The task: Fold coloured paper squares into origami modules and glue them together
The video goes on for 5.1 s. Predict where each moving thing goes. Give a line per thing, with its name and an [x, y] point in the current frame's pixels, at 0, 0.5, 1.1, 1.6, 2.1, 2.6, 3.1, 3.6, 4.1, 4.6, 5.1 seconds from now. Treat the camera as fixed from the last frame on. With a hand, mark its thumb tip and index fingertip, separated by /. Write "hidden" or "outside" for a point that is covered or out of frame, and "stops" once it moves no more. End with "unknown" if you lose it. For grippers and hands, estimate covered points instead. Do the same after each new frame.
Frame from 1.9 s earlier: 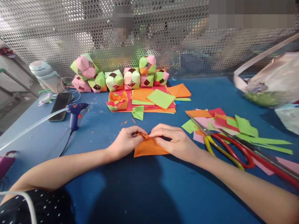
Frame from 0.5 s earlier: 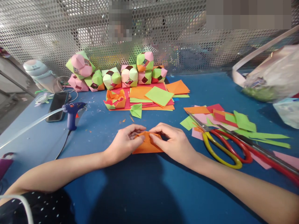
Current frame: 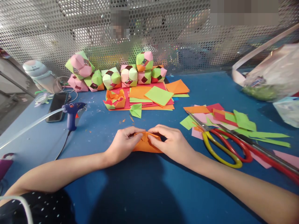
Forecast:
left hand: [142, 134]/[147, 134] [141, 142]/[147, 137] [142, 139]/[145, 139] [142, 138]/[147, 137] [141, 141]/[146, 139] [141, 139]/[145, 140] [140, 136]/[143, 138] [139, 133]/[147, 130] [141, 133]/[144, 136] [141, 131]/[142, 134] [143, 136]/[141, 139]
right hand: [152, 136]/[148, 134] [153, 136]/[148, 138] [150, 141]/[146, 140] [152, 137]/[149, 137] [150, 140]/[145, 136] [148, 140]/[145, 136] [150, 139]/[145, 139] [151, 133]/[147, 135] [149, 135]/[146, 133] [151, 130]/[150, 125] [150, 133]/[147, 131]

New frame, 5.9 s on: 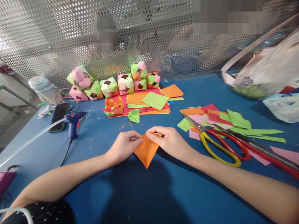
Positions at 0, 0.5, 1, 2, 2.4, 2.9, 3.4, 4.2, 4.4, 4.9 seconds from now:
orange folded paper: [147, 150] [147, 153] [148, 154] [145, 148] [146, 143] [145, 142] [144, 142] [146, 145] [145, 146] [147, 147]
left hand: [145, 140]/[144, 143] [146, 143]/[143, 146] [146, 144]/[144, 148] [141, 141]/[141, 142] [139, 137]/[137, 138] [139, 139]/[136, 139] [138, 139]/[135, 139] [141, 141]/[139, 139] [141, 141]/[140, 139] [142, 142]/[143, 141]
right hand: [148, 134]/[145, 138] [149, 138]/[146, 139] [146, 141]/[146, 142] [147, 140]/[144, 133] [149, 135]/[151, 133] [146, 138]/[148, 128] [145, 138]/[145, 130] [148, 138]/[147, 132] [150, 137]/[149, 134] [149, 138]/[148, 138]

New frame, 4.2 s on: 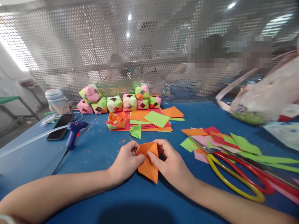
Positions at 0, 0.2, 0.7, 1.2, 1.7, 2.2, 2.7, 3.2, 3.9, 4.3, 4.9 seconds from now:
orange folded paper: [148, 161] [148, 162] [149, 164] [151, 165] [150, 166] [151, 165] [152, 165] [154, 166] [154, 167] [154, 171] [154, 172]
left hand: [143, 157]/[141, 154] [143, 156]/[141, 154] [144, 158]/[145, 156] [146, 152]/[149, 159] [144, 152]/[144, 161] [147, 154]/[148, 159] [146, 152]/[142, 163] [147, 154]/[151, 157] [147, 154]/[146, 163] [148, 156]/[145, 165] [149, 160]/[149, 164]
right hand: [150, 153]/[150, 147] [152, 152]/[152, 148] [152, 152]/[151, 152] [153, 152]/[151, 153] [155, 156]/[148, 157] [151, 154]/[149, 152] [151, 154]/[149, 153] [154, 150]/[153, 155] [153, 153]/[153, 159] [152, 153]/[152, 159] [151, 154]/[149, 158]

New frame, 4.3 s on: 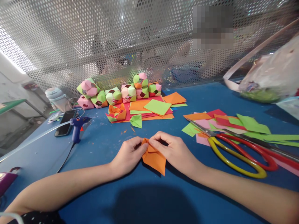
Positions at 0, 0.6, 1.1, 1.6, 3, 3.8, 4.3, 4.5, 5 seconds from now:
orange folded paper: [153, 157] [153, 157] [151, 153] [151, 151] [149, 148] [149, 147] [148, 142] [149, 144] [150, 146]
left hand: [147, 144]/[144, 152] [148, 147]/[149, 151] [146, 143]/[144, 148] [146, 142]/[144, 146] [143, 140]/[144, 142] [143, 142]/[144, 142] [141, 139]/[146, 138] [144, 143]/[145, 141] [148, 142]/[143, 144]
right hand: [151, 140]/[151, 146] [150, 141]/[149, 145] [151, 140]/[149, 143] [151, 141]/[150, 147] [150, 140]/[149, 143] [153, 138]/[149, 146] [153, 136]/[147, 137] [154, 137]/[146, 134] [154, 137]/[152, 136]

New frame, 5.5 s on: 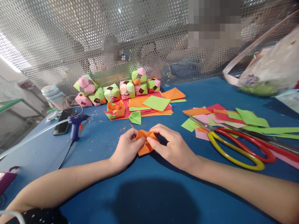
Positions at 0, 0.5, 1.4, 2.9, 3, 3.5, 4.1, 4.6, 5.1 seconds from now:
left hand: [146, 138]/[142, 140] [146, 136]/[147, 140] [145, 135]/[148, 140] [145, 135]/[149, 139] [144, 134]/[148, 138] [146, 136]/[148, 135] [144, 134]/[146, 134] [145, 133]/[147, 132] [145, 135]/[147, 138]
right hand: [151, 137]/[151, 139] [153, 137]/[148, 139] [152, 138]/[143, 138] [150, 137]/[151, 139] [150, 137]/[151, 139] [151, 135]/[151, 139] [152, 134]/[149, 138] [150, 133]/[151, 138] [149, 135]/[148, 139]

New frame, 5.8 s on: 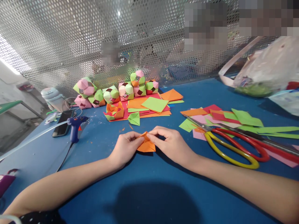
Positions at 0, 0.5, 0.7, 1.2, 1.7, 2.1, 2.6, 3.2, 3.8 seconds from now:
orange folded paper: [146, 143] [147, 145] [147, 146] [148, 150] [149, 151] [147, 144] [146, 145] [147, 148] [144, 142]
left hand: [146, 137]/[146, 140] [148, 140]/[149, 143] [148, 140]/[148, 143] [149, 142]/[150, 146] [147, 143]/[150, 147] [147, 139]/[147, 142] [143, 136]/[147, 140] [146, 138]/[149, 141] [142, 134]/[143, 138]
right hand: [149, 135]/[150, 141] [149, 137]/[146, 141] [149, 137]/[147, 142] [148, 138]/[146, 143] [146, 139]/[146, 143] [149, 133]/[147, 139] [148, 136]/[147, 141] [147, 137]/[145, 137] [148, 136]/[148, 137]

